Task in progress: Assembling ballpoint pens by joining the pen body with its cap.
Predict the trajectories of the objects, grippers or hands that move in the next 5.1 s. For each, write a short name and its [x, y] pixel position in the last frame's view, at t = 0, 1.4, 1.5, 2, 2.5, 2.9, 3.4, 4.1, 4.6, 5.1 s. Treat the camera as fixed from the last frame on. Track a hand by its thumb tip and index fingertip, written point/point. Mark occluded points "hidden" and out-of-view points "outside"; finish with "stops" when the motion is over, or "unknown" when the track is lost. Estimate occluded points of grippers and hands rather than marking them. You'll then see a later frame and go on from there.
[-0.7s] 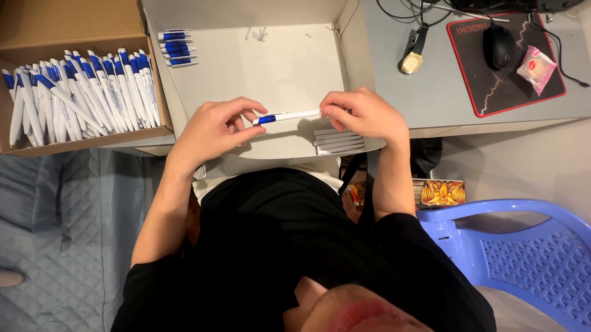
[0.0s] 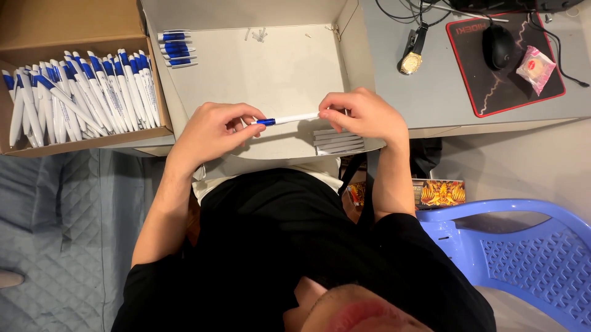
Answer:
left hand: [258, 127]/[264, 122] [258, 130]/[266, 116] [258, 130]/[266, 117] [257, 127]/[265, 119] [257, 127]/[265, 122] [258, 127]/[265, 126] [257, 124]/[263, 134] [259, 133]/[266, 110] [257, 127]/[264, 113] [257, 126]/[266, 123]

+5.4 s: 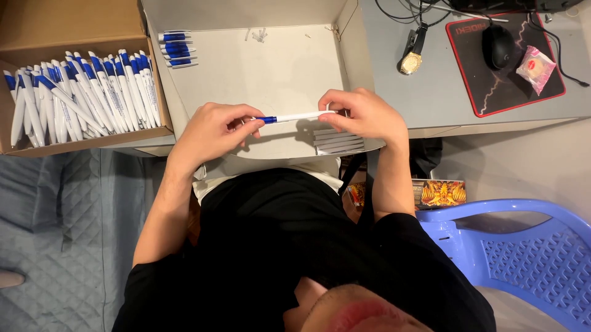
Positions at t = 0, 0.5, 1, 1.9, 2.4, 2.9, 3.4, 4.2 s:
left hand: [256, 125]/[265, 125] [256, 121]/[264, 129] [261, 128]/[267, 108] [257, 122]/[264, 124] [258, 119]/[263, 130] [259, 127]/[265, 110] [257, 122]/[265, 119] [251, 111]/[255, 126]

